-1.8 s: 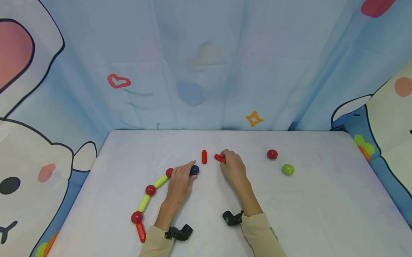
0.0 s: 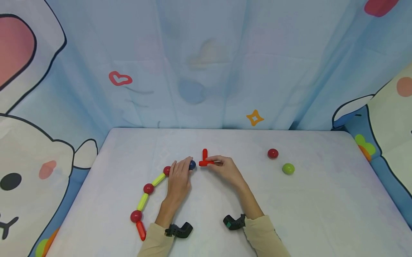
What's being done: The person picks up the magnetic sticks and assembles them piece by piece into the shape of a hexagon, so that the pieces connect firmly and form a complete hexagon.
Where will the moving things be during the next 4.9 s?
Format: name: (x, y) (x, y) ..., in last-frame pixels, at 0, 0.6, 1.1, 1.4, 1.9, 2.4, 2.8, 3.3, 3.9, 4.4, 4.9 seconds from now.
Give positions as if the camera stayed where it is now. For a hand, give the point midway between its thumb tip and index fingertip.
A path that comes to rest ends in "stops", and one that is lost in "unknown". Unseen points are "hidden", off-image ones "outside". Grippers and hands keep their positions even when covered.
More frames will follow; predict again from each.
magnetic stick and ball chain: (158, 180) (159, 180) (157, 180) (155, 181) (152, 182) (152, 182) (151, 182) (151, 182) (150, 183) stops
red magnetic stick: (206, 163) (203, 165) (201, 166) (198, 166) (195, 167) (195, 168) (195, 168) (195, 168) (193, 168) stops
right hand: (218, 162) (216, 163) (214, 164) (214, 164) (216, 163) (226, 157) (228, 156) (230, 156) (279, 142) (297, 164) (289, 166)

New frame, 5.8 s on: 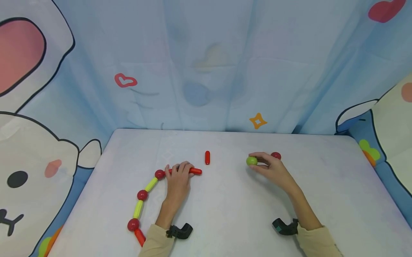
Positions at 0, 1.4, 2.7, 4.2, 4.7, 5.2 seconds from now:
magnetic stick and ball chain: (152, 184) (161, 182) (150, 185) (147, 187) (145, 187) (141, 188)
red magnetic stick: (195, 171) (206, 175) (196, 172) (196, 172) (193, 171) (188, 169)
green magnetic ball: (252, 161) (221, 178) (206, 173) (203, 173) (200, 170) (196, 169)
left hand: (205, 169) (216, 172) (207, 170) (211, 171) (208, 169) (203, 168)
right hand: (260, 161) (232, 174) (235, 173) (239, 172) (229, 162) (217, 162)

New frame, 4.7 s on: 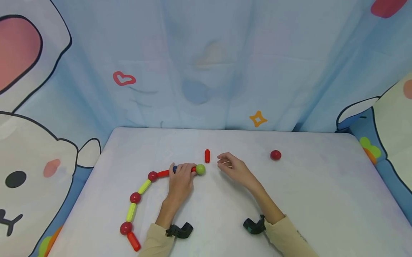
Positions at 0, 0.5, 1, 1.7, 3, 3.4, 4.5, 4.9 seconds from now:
magnetic stick and ball chain: (145, 186) (141, 187) (141, 188) (139, 189) (138, 190) (138, 190) (132, 193) (130, 194)
red magnetic stick: (192, 169) (188, 168) (188, 169) (186, 166) (185, 165) hidden hidden hidden
red magnetic stick: (207, 156) (207, 156) (212, 160) (209, 161) (203, 165) (204, 166) (197, 166) (195, 167)
green magnetic ball: (200, 169) (195, 168) (195, 168) (193, 166) (191, 165) (193, 165) (184, 164) (183, 164)
left hand: (208, 168) (203, 167) stops
right hand: (229, 160) (217, 160) (225, 161) (222, 160) (216, 164) (216, 164) (228, 155) (236, 152)

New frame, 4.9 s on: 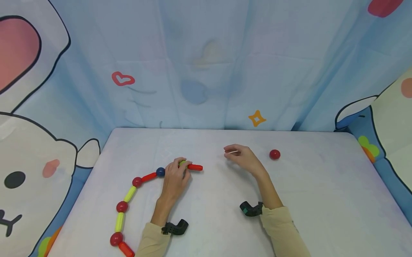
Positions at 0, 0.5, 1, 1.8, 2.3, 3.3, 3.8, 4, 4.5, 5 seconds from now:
magnetic stick and ball chain: (130, 194) (130, 194) (131, 194) (129, 196) (129, 195) (129, 196) (131, 195) (131, 195) (140, 191) (149, 187)
red magnetic stick: hidden hidden hidden hidden hidden hidden hidden hidden (178, 169) (190, 164)
red magnetic stick: (195, 167) (196, 172) (197, 171) (195, 170) (194, 169) (195, 168) (197, 171) (196, 171) (202, 169) (214, 163)
green magnetic ball: (183, 164) (184, 166) (185, 167) (183, 167) (183, 166) (182, 165) (185, 167) (185, 168) (190, 166) (201, 161)
red magnetic ball: (275, 154) (275, 154) (265, 152) (251, 149) (241, 148) (207, 169) (208, 172) (209, 172) (214, 169) (226, 163)
left hand: (202, 165) (203, 168) (206, 168) (204, 168) (204, 167) (204, 166) (205, 166) (198, 165) (169, 172) (155, 187)
right hand: (236, 151) (254, 144) (269, 140) (260, 149) (249, 147) (216, 169) (215, 171) (215, 173) (221, 170) (234, 163)

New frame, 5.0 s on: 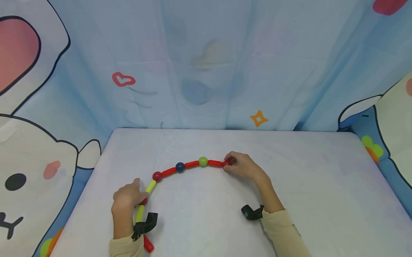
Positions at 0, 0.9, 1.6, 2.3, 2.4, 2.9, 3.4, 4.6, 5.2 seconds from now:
magnetic stick and ball chain: (151, 188) (162, 171) (163, 170) (167, 168) (171, 164) (179, 160) stops
red magnetic stick: (192, 165) (200, 156) (200, 157) (202, 162) (206, 161) (213, 161) stops
red magnetic stick: (216, 163) (223, 161) (217, 170) (206, 183) (209, 182) (214, 182) stops
green magnetic ball: (203, 162) (212, 156) (211, 159) (210, 170) (212, 170) (219, 172) (219, 172) hidden hidden
red magnetic ball: (228, 163) (235, 164) (220, 178) (203, 196) (205, 194) (208, 193) stops
left hand: (157, 188) (175, 173) (175, 172) (180, 169) (182, 168) (188, 177) (190, 181) (205, 191) (206, 183)
right hand: (235, 164) (241, 164) (230, 179) (218, 189) (220, 180) (227, 176) (227, 177) (227, 176) (227, 173)

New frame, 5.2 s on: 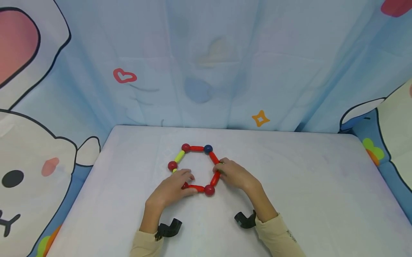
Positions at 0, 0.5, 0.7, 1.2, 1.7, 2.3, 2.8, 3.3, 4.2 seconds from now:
magnetic stick and ball chain: (180, 157) (180, 156) (181, 157) (187, 157) (190, 157) (196, 154) stops
red magnetic stick: (214, 158) (214, 157) (214, 158) (221, 159) (224, 158) (228, 155) stops
red magnetic stick: (215, 179) (216, 179) (217, 179) (223, 180) (226, 179) (231, 176) stops
green magnetic ball: hidden (220, 167) (221, 167) (226, 168) (230, 167) (235, 164) stops
red magnetic ball: (209, 190) (210, 190) (211, 190) (217, 191) (221, 190) (226, 186) stops
left hand: (206, 182) (192, 165) (193, 166) (199, 166) (201, 163) (210, 155) (211, 156) (211, 155) (209, 152)
right hand: (227, 173) (229, 168) (229, 167) (234, 168) (238, 167) (240, 161) stops

